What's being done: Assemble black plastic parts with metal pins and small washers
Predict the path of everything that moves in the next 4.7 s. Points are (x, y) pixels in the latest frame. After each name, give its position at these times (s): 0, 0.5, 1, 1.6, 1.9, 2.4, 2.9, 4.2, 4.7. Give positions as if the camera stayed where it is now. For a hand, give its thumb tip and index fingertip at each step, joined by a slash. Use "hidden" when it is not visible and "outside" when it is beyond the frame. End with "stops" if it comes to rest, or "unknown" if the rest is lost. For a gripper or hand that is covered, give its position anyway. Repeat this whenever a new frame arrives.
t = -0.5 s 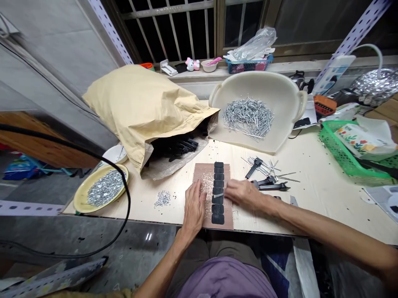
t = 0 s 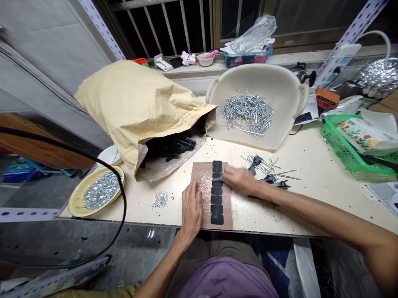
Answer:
black plastic part with metal pin: (236, 178) (238, 181) (246, 184) hidden hidden hidden hidden hidden hidden
handful of black parts with pins: (272, 180) (272, 180) (272, 180) (277, 178) (276, 176) (377, 193) hidden hidden hidden
black plastic part with metal pin: (254, 164) (254, 164) (254, 164) (254, 164) (254, 164) (254, 164) (276, 185) hidden hidden
left hand: (199, 194)/(196, 180) (198, 195)/(196, 180) (200, 196)/(198, 181) (204, 197)/(200, 182) (205, 198)/(200, 182) (208, 198)/(202, 181) (213, 198)/(206, 181) (329, 294)/(312, 296) (336, 294)/(317, 297)
right hand: (225, 180)/(226, 184) (227, 181)/(230, 185) (235, 183)/(235, 183) (255, 193)/(251, 189) (248, 181)/(245, 182) (362, 185)/(357, 181) (298, 201)/(287, 187) unknown

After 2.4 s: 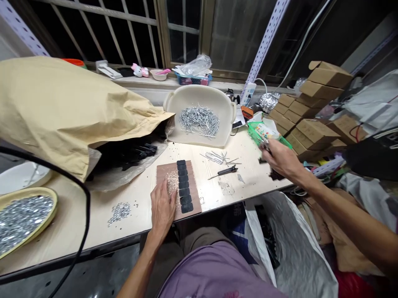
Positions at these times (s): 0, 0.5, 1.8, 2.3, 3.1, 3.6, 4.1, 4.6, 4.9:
bunch of black plastic parts: hidden hidden hidden hidden hidden hidden (150, 162) (150, 167) (132, 172)
left hand: (176, 191)/(169, 178) (180, 190)/(172, 178) (266, 231)/(259, 237) (269, 228)/(261, 237) (176, 191)/(181, 192) (139, 179)/(145, 179) (150, 160)/(160, 164) (152, 169)/(153, 159) (139, 166)/(143, 167)
right hand: (261, 152)/(260, 151) (240, 174)/(233, 167) unknown

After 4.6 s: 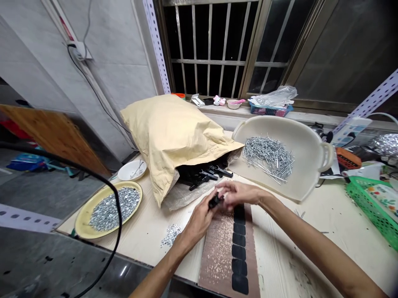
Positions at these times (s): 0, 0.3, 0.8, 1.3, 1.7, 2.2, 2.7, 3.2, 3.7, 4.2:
bunch of black plastic parts: (215, 200) (199, 198) (193, 199) (202, 205) (193, 203) (235, 208) (255, 218) (260, 217) (277, 227) (270, 232)
left hand: (218, 206)/(220, 193) (207, 196)/(208, 195) (202, 192)/(200, 187) (214, 199)/(209, 193) (208, 200)/(204, 193) (236, 211)/(235, 195) (274, 229)/(269, 225) (280, 233)/(273, 223) (303, 251)/(292, 234) (297, 255)/(288, 241)
right hand: (222, 198)/(216, 189) (225, 171)/(224, 169) (217, 183)/(213, 177) (214, 213)/(206, 206) (212, 182)/(210, 184) (246, 200)/(241, 191) (313, 220)/(312, 224) (327, 222)/(320, 221) (331, 240)/(323, 240) (294, 224)/(297, 231)

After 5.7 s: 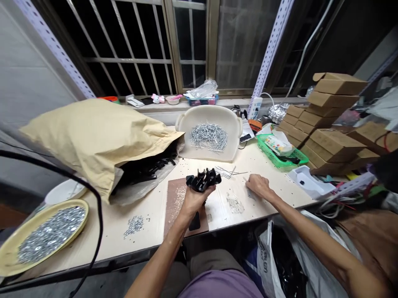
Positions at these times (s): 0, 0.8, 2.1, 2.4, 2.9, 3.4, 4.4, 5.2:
bunch of black plastic parts: (203, 180) (209, 184) (197, 174) (197, 175) (206, 176) (200, 174) (196, 172) (177, 166)
left hand: (215, 187)/(213, 184) (214, 190)/(211, 186) (210, 180)/(209, 176) (209, 180)/(206, 175) (213, 185)/(211, 181) (208, 182)/(204, 179) (204, 178)/(202, 174) (193, 169)/(194, 169)
right hand: (250, 182)/(250, 184) (212, 174)/(209, 175) (235, 162)/(234, 161) (246, 177)/(243, 180) (218, 156)/(221, 136) (207, 163)/(203, 157) (223, 147)/(220, 149) (199, 146)/(196, 133)

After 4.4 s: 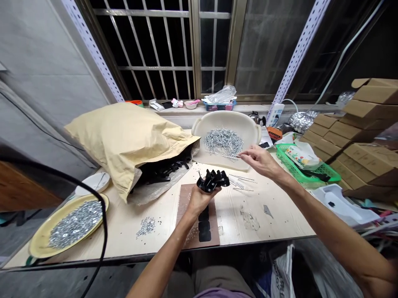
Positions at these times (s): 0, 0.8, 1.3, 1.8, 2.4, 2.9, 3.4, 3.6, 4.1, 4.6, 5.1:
bunch of black plastic parts: (213, 180) (198, 170) (209, 164) (210, 161) (198, 161) (184, 157) (207, 168) (209, 170) (210, 171) (207, 172) (207, 172)
black plastic part with metal pin: hidden hidden hidden hidden hidden (228, 163) hidden hidden hidden hidden (265, 191)
left hand: (220, 187)/(218, 182) (211, 177)/(210, 177) (209, 165)/(210, 167) (214, 165)/(211, 166) (207, 162)/(205, 158) (195, 161)/(194, 163) (203, 170)/(206, 168) (206, 171)/(209, 169) (211, 171)/(209, 158) (231, 192)/(241, 180) (226, 185)/(224, 187)
right hand: (243, 156)/(239, 158) (220, 155)/(217, 141) (210, 168)/(208, 164) (212, 163)/(213, 166) (210, 171)/(203, 157) (218, 158)/(223, 160) (211, 177)/(213, 171) (220, 204)/(217, 189) (233, 178)/(229, 173) unknown

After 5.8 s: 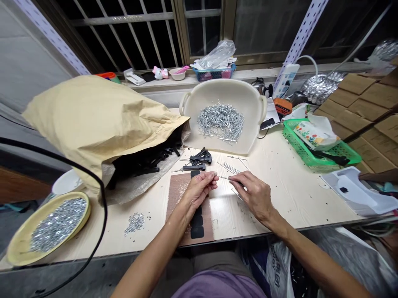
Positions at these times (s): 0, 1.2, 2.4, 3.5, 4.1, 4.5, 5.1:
black plastic part with metal pin: (244, 185) (231, 198) (226, 198) (228, 208) (228, 204) stops
left hand: (217, 174)/(216, 175) (189, 192)/(192, 189) (186, 192)/(187, 195) (183, 194)/(188, 192) (185, 196)/(189, 195) stops
right hand: (234, 182)/(229, 180) (202, 195)/(205, 193) (197, 196)/(202, 197) (195, 198)/(195, 195) (195, 198)/(198, 198) stops

